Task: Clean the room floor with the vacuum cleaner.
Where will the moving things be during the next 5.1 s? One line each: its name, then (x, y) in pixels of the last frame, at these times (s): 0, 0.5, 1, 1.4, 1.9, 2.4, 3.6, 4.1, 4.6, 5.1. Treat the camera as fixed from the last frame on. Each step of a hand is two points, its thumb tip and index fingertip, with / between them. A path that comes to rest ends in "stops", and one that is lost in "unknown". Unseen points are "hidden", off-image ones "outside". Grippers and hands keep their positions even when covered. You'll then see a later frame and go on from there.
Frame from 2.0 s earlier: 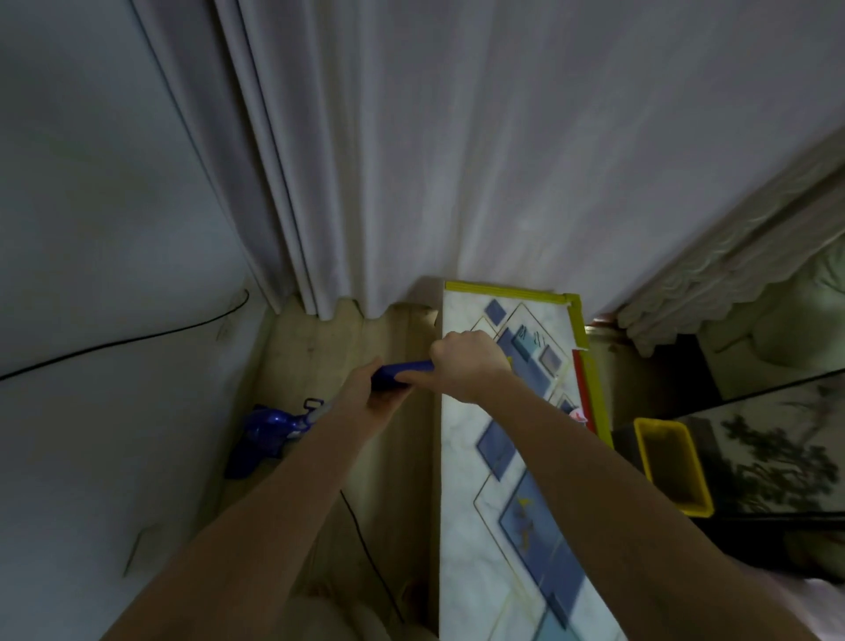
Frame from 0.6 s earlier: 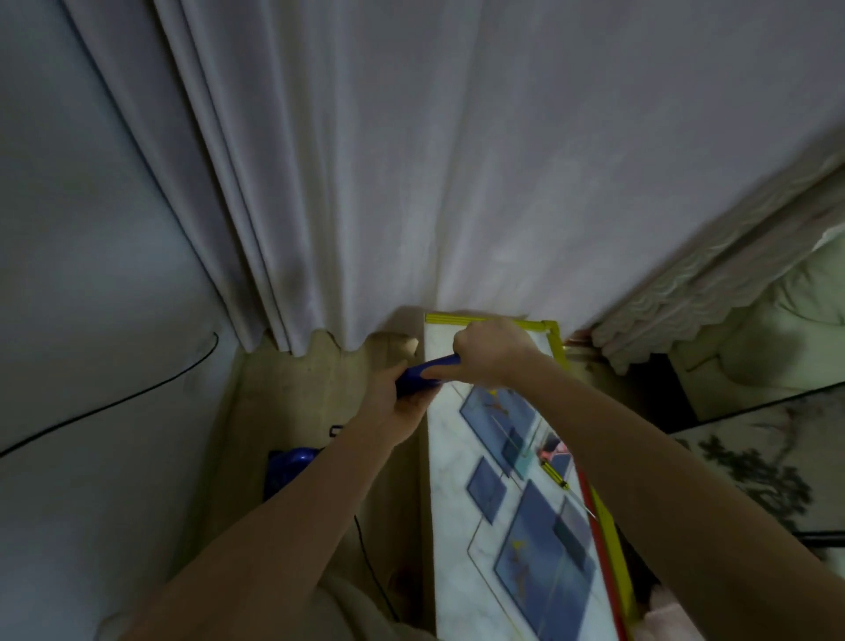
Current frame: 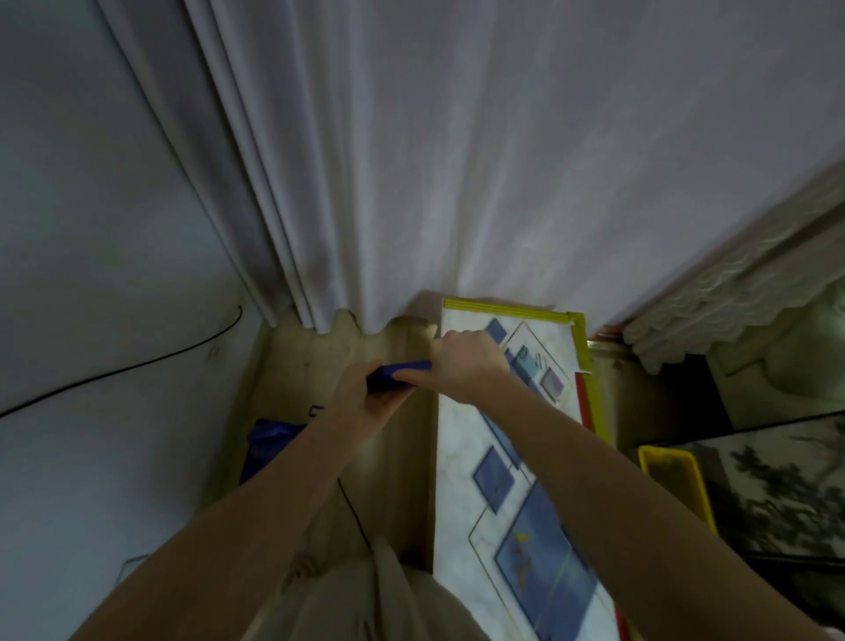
blue corded stick vacuum cleaner: (382, 379) (357, 372) (347, 387) (362, 394) (447, 407) (416, 441) (336, 314) (359, 289) (355, 294) (367, 288)
left hand: (388, 368)/(389, 366) (365, 358)/(369, 355) (357, 372)/(356, 370) (370, 381)/(367, 379) (454, 397)/(461, 397) (429, 427)/(432, 434) (339, 304)/(346, 304) (361, 282)/(364, 282) (359, 285)/(359, 286) (372, 277)/(372, 277)
right hand: (396, 370)/(455, 369) (368, 362)/(427, 355) (358, 379)/(419, 382) (375, 387)/(435, 390) (461, 403)/(523, 410) (428, 441)/(483, 475) (341, 301)/(393, 303) (364, 278)/(415, 274) (363, 286)/(411, 281) (376, 279)/(420, 273)

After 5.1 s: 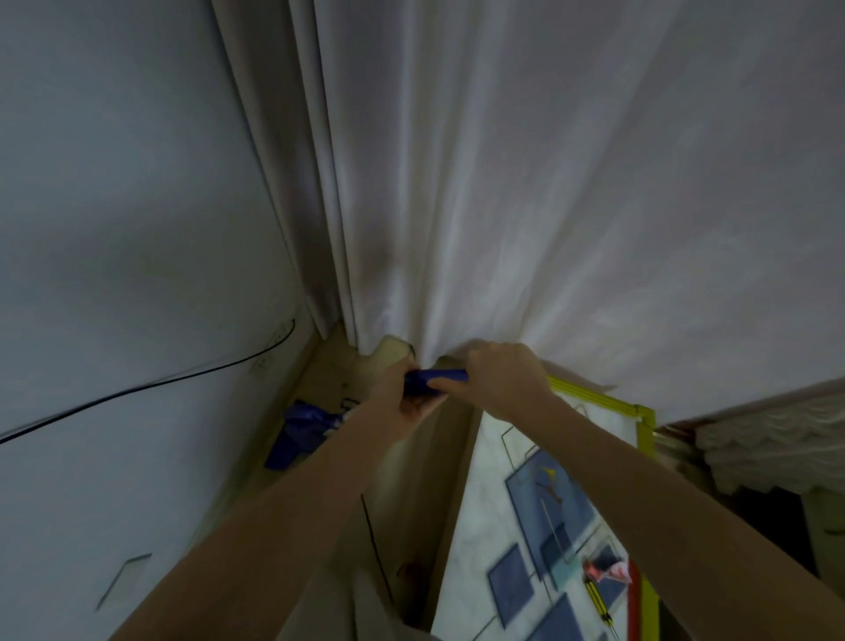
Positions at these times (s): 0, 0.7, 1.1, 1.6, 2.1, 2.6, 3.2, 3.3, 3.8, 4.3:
blue corded stick vacuum cleaner: (416, 382) (418, 395) (494, 440) (346, 470) (346, 460) (412, 360) (432, 312) (431, 306) (421, 301) (414, 307)
left hand: (424, 368)/(423, 370) (424, 380)/(425, 382) (503, 430)/(508, 437) (371, 457)/(363, 469) (368, 443)/(370, 450) (420, 353)/(425, 349) (438, 309)/(438, 303) (441, 304)/(440, 299) (433, 297)/(429, 296) (424, 297)/(427, 301)
right hand: (427, 379)/(479, 376) (431, 392)/(487, 403) (506, 439)/(568, 458) (353, 476)/(385, 525) (347, 462)/(395, 503) (425, 354)/(477, 370) (447, 303)/(496, 310) (448, 298)/(498, 305) (432, 293)/(482, 302) (426, 299)/(474, 307)

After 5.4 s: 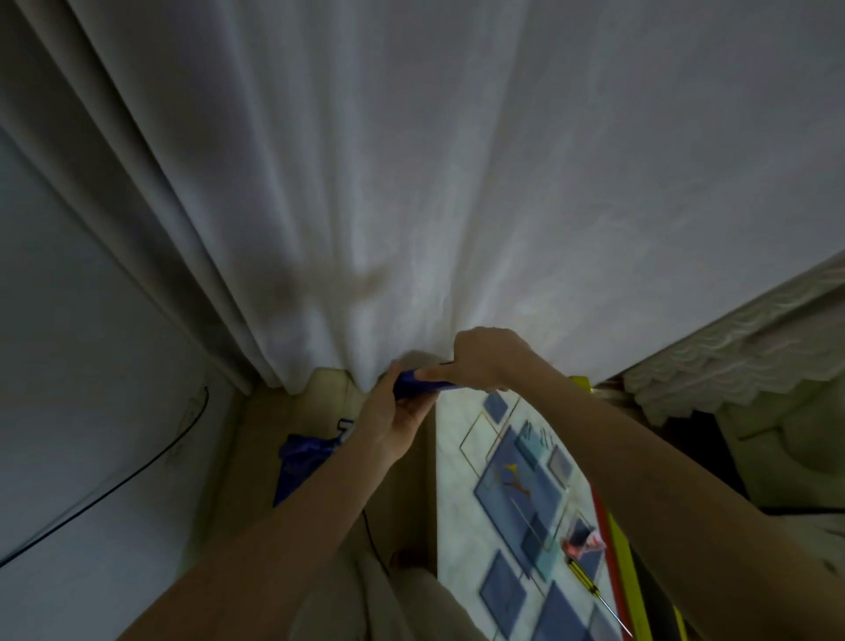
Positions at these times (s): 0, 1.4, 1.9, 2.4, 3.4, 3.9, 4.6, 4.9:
blue corded stick vacuum cleaner: (407, 383) (395, 422) (329, 422) (367, 373) (377, 301) (408, 307) (364, 313) (379, 349)
left hand: (404, 364)/(418, 370) (409, 409)/(412, 415) (343, 408)/(343, 414) (376, 363)/(377, 361) (372, 288)/(377, 297) (410, 300)/(409, 302) (356, 302)/(364, 308) (384, 339)/(382, 343)
right hand: (414, 370)/(474, 377) (408, 418)/(448, 433) (337, 417)/(377, 448) (375, 362)/(424, 375) (383, 285)/(428, 289) (414, 294)/(462, 288) (369, 298)/(418, 294) (388, 336)/(422, 354)

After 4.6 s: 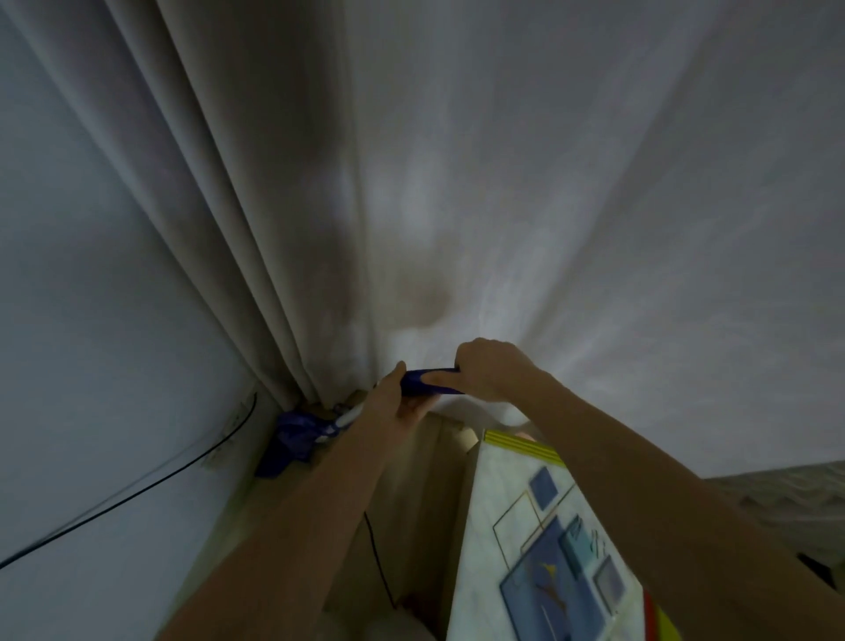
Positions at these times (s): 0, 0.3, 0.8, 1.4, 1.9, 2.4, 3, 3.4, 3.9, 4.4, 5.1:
blue corded stick vacuum cleaner: (413, 382) (421, 430) (288, 537) (137, 585) (81, 589) (92, 562) outside (222, 608) (251, 617) (250, 615) (235, 611)
left hand: (409, 366)/(416, 371) (429, 416)/(426, 420) (318, 512)/(324, 515) (176, 563)/(187, 562) (121, 565)/(134, 568) (127, 535)/(132, 553) outside (255, 582)/(254, 606) (284, 593)/(283, 611) (283, 592)/(283, 600) (264, 589)/(268, 605)
right hand: (422, 371)/(478, 377) (434, 424)/(468, 450) (285, 553)/(304, 621) (113, 611)/outside (54, 618)/outside (67, 585)/(38, 640) outside outside outside outside outside

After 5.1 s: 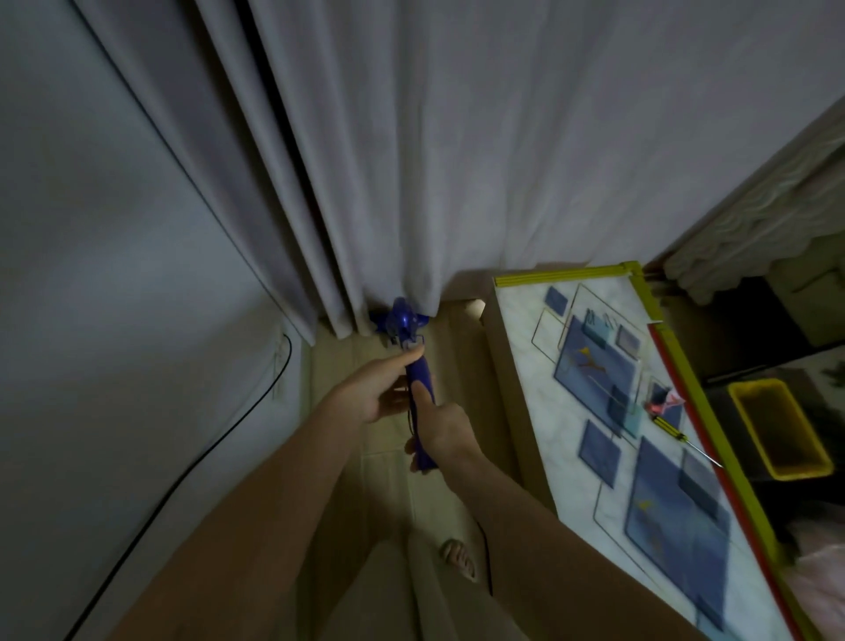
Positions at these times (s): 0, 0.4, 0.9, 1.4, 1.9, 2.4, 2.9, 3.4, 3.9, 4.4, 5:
blue corded stick vacuum cleaner: (417, 370) (433, 366) (486, 370) (560, 375) (562, 353) (563, 335) (582, 366) (559, 346) (568, 344) (602, 370) (574, 351)
left hand: (431, 347)/(432, 371) (446, 349)/(446, 367) (500, 356)/(491, 367) (573, 361)/(559, 373) (573, 332)/(556, 348) (578, 318)/(563, 334) (590, 353)/(578, 369) (568, 332)/(560, 346) (577, 330)/(566, 343) (605, 358)/(594, 369) (578, 340)/(577, 353)
right hand: (416, 384)/(412, 421) (437, 378)/(431, 418) (495, 383)/(492, 420) (574, 382)/(573, 427) (573, 354)/(578, 397) (578, 338)/(574, 380) (600, 372)/(602, 420) (569, 349)/(568, 394) (581, 349)/(584, 387) (618, 379)/(617, 423) (585, 359)/(584, 400)

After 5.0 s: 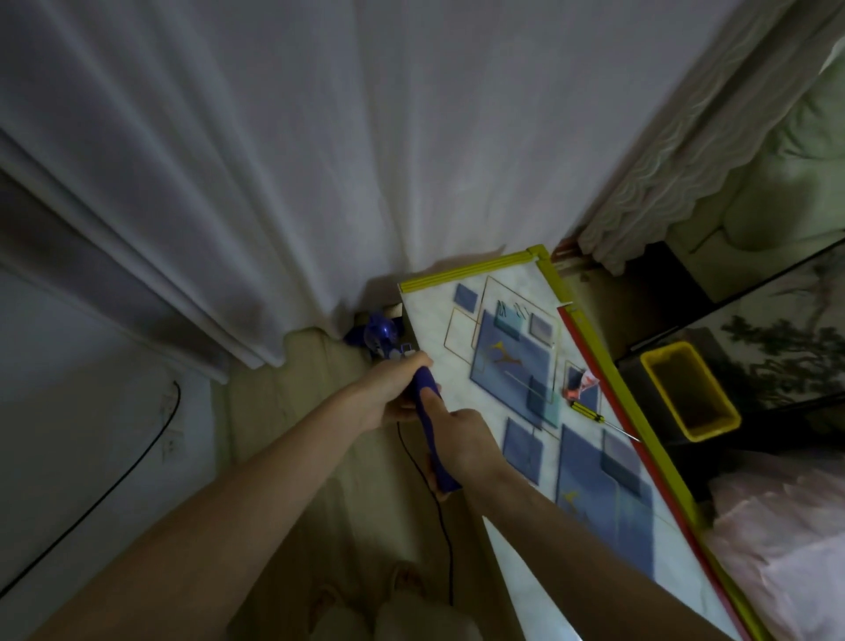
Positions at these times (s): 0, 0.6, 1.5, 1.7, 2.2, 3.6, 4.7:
blue corded stick vacuum cleaner: (424, 379) (429, 406) (335, 479) (358, 472) (398, 469) (413, 399) outside
left hand: (434, 363)/(435, 377) (435, 388)/(433, 395) (346, 448)/(354, 471) (369, 448)/(372, 452) (412, 446)/(414, 461) (419, 381)/(421, 395) (327, 598)/(336, 620)
right hand: (427, 392)/(431, 439) (436, 411)/(442, 462) (330, 487)/(343, 542) (358, 489)/(374, 546) (395, 487)/(393, 557) (418, 410)/(423, 457) outside

